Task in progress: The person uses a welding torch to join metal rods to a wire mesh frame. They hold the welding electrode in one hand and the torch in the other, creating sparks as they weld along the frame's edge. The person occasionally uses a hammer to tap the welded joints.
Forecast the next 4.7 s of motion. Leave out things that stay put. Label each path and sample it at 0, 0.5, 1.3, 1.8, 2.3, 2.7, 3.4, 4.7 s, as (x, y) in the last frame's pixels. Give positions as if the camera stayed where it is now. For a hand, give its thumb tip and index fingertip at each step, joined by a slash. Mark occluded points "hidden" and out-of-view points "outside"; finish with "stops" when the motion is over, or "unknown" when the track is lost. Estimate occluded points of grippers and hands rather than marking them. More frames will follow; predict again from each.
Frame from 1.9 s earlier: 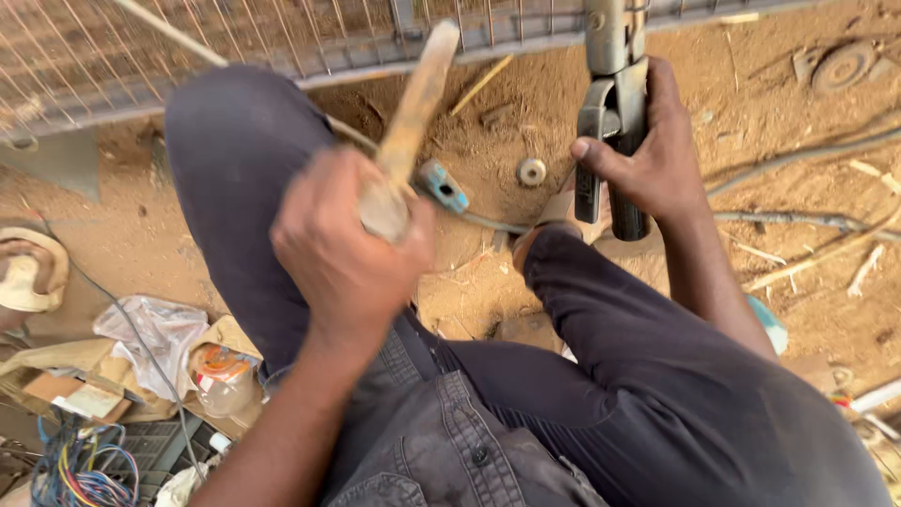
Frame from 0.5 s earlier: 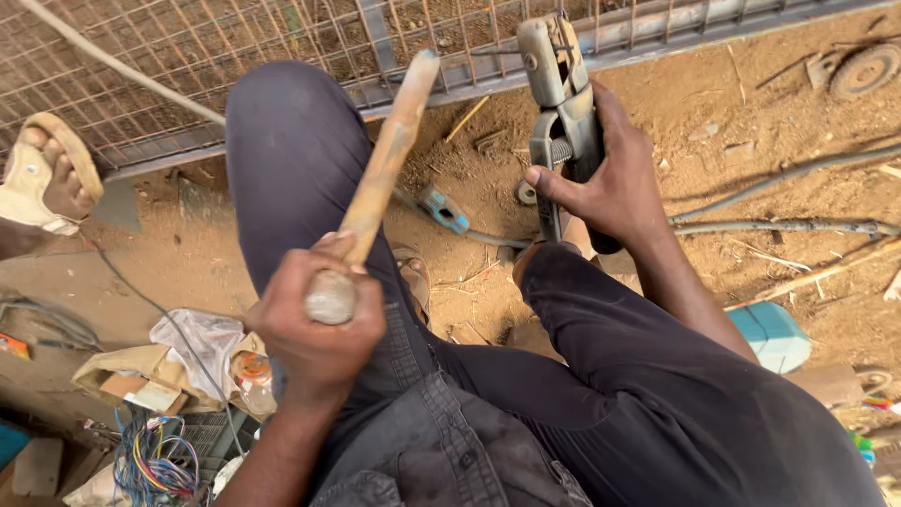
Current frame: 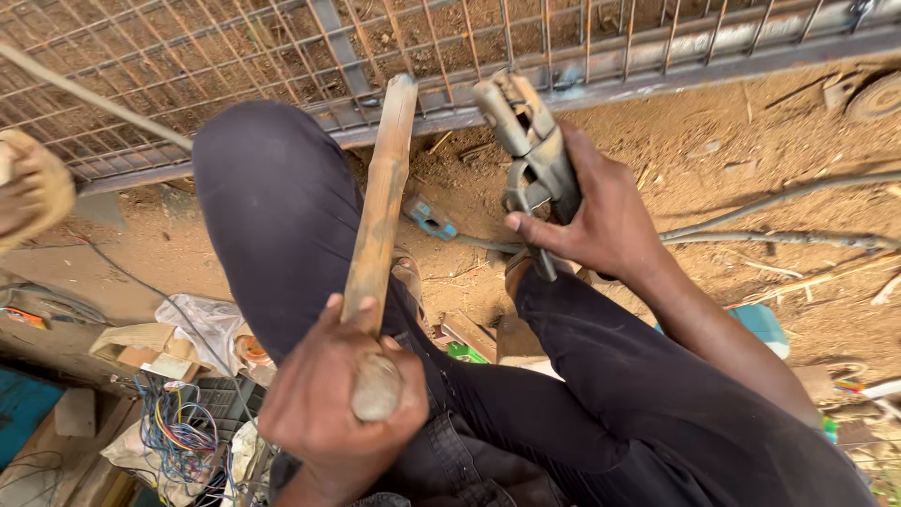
wooden hammer handle: (381, 225) (388, 226) (377, 229) (378, 229) (377, 228) (376, 226) (376, 226) (237, 329)
welding electrode holder: (535, 162) (514, 151) (509, 144) (508, 145) (509, 143) (508, 140) (560, 107) (451, 222)
left hand: (376, 336)/(361, 327) (396, 337)/(383, 338) (390, 340)/(372, 340) (390, 339)/(377, 335) (391, 341)/(379, 335) (388, 340)/(374, 332) (390, 339)/(375, 338) (241, 366)/(228, 380)
right hand: (509, 221)/(551, 119) (500, 207)/(533, 108) (490, 206)/(527, 102) (490, 202)/(528, 101) (491, 202)/(531, 101) (488, 201)/(527, 97) (523, 171)/(576, 57) (426, 255)/(447, 171)

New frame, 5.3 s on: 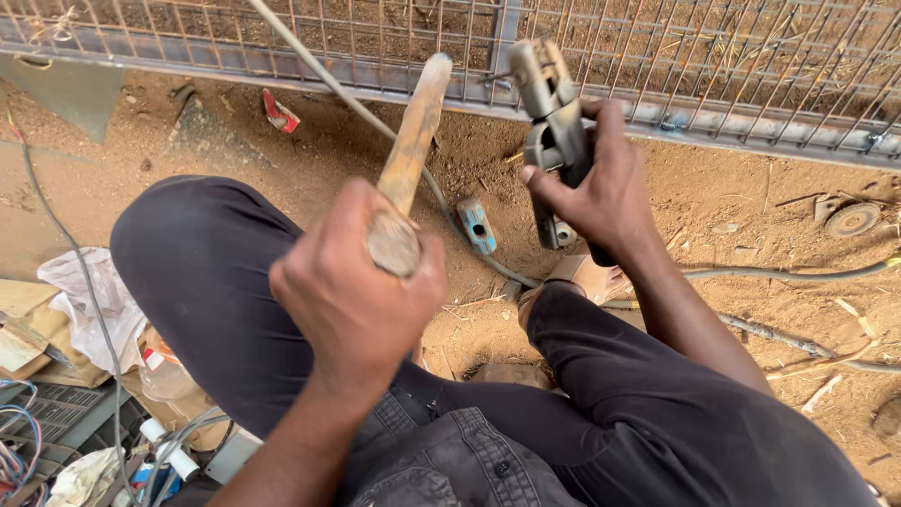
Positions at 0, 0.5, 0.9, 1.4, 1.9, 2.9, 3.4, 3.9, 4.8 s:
wooden hammer handle: (411, 152) (416, 107) (394, 115) (392, 125) (398, 124) (397, 138) (245, 92) (50, 113) (38, 112)
welding electrode holder: (558, 141) (528, 122) (508, 121) (508, 121) (512, 121) (524, 117) (634, 151) (631, 155) (626, 180)
left hand: (414, 224)/(384, 221) (426, 198)/(397, 186) (392, 190)/(365, 187) (396, 201)/(370, 199) (402, 201)/(377, 199) (404, 208)/(375, 211) (171, 97)/(142, 95) (100, 127)/(59, 108) outside
right hand: (532, 169)/(582, 116) (502, 164)/(547, 98) (483, 167)/(527, 106) (482, 164)/(526, 101) (482, 163)/(529, 103) (499, 151)/(546, 94) (609, 175)/(655, 139) (602, 181)/(660, 140) (603, 201)/(653, 160)

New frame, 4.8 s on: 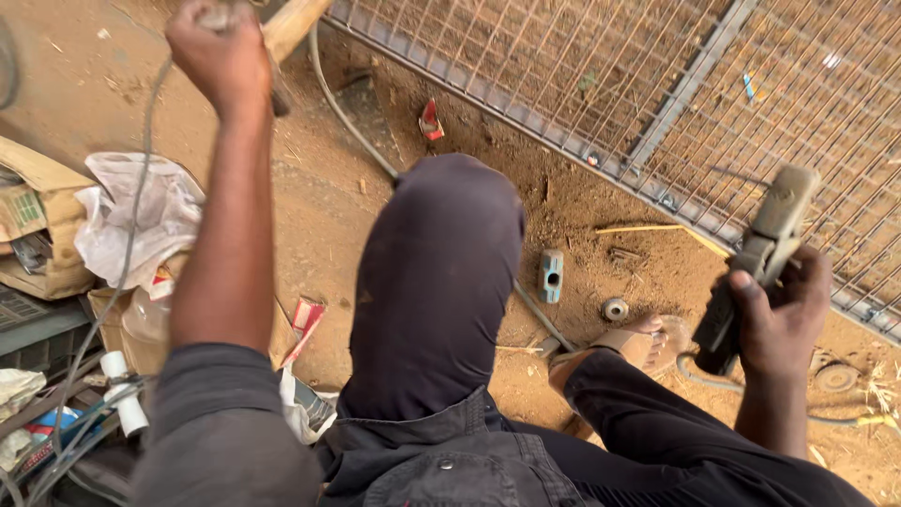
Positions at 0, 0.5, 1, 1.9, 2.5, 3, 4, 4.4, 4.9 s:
wooden hammer handle: (279, 28) (222, 8) (135, 73) (196, 70) (230, 68) (133, 145) outside outside outside
welding electrode holder: (756, 265) (778, 294) (786, 301) (783, 277) (808, 271) (839, 337) (712, 158) (674, 105) (503, 164)
long grey cable: (345, 124) (345, 124) (345, 124) (345, 124) (247, 192) (176, 211) (118, 95) stops
left hand: (235, 4)/(206, 2) (210, 32)/(189, 26) (145, 92)/(99, 77) (38, 208)/(19, 219) (213, 100)/(198, 109) (145, 177)/(132, 181) outside outside outside
right hand: (739, 273)/(776, 258) (762, 291)/(797, 282) (770, 306)/(798, 299) (774, 285)/(800, 270) (799, 279)/(823, 263) (837, 350)/(858, 326) (732, 131)/(684, 151) (737, 64)/(640, 106) (468, 161)/(519, 170)

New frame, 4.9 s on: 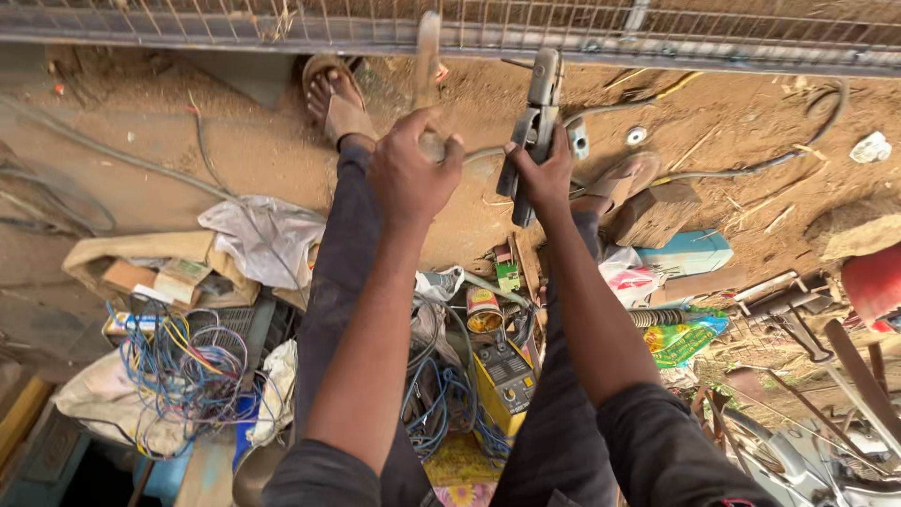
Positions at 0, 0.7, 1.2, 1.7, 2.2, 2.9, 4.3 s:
wooden hammer handle: (427, 85) (467, 74) (464, 90) (459, 72) (457, 75) (464, 74) (456, 74)
welding electrode holder: (534, 130) (539, 126) (505, 106) (500, 96) stops
left hand: (452, 137)/(436, 121) (476, 109)/(461, 94) (477, 125)/(461, 116) (466, 109)/(454, 99) (472, 110)/(454, 100) (485, 111)/(460, 92) (477, 112)/(455, 94)
right hand: (509, 144)/(546, 123) (514, 142)/(541, 126) (480, 123)/(516, 94) (479, 114)/(514, 87) stops

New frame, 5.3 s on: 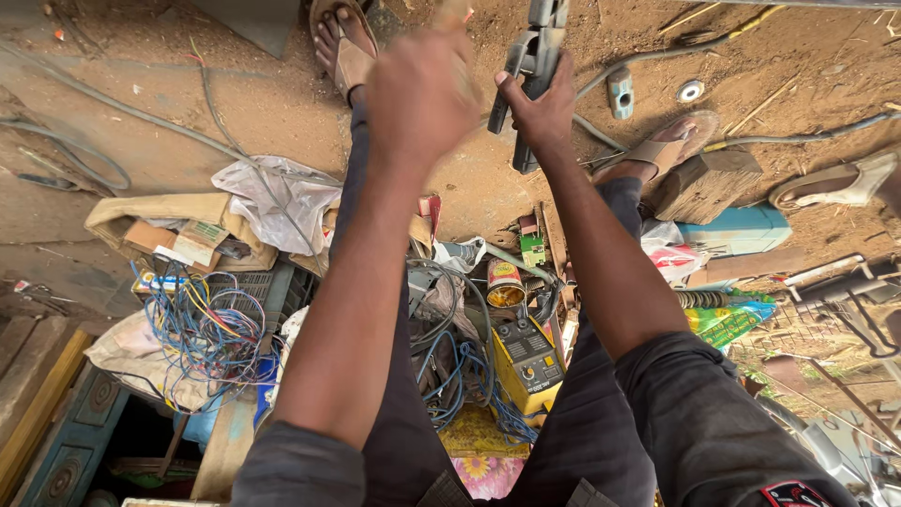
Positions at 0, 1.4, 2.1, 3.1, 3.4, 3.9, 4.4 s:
wooden hammer handle: (450, 21) outside outside outside outside outside (219, 24)
welding electrode holder: (532, 68) (437, 19) (434, 19) (440, 19) (439, 17) (448, 24) (409, 82)
left hand: (466, 82)/(460, 57) (359, 19)/outside (359, 17)/outside (359, 27)/outside (354, 27)/outside (350, 41)/(329, 23) (243, 73)/(228, 70)
right hand: (501, 75)/(546, 51) (419, 53)/outside (412, 52)/(452, 17) (421, 52)/(466, 0) (421, 53)/(459, 10) (415, 49)/(468, 5) (382, 113)/(423, 80)

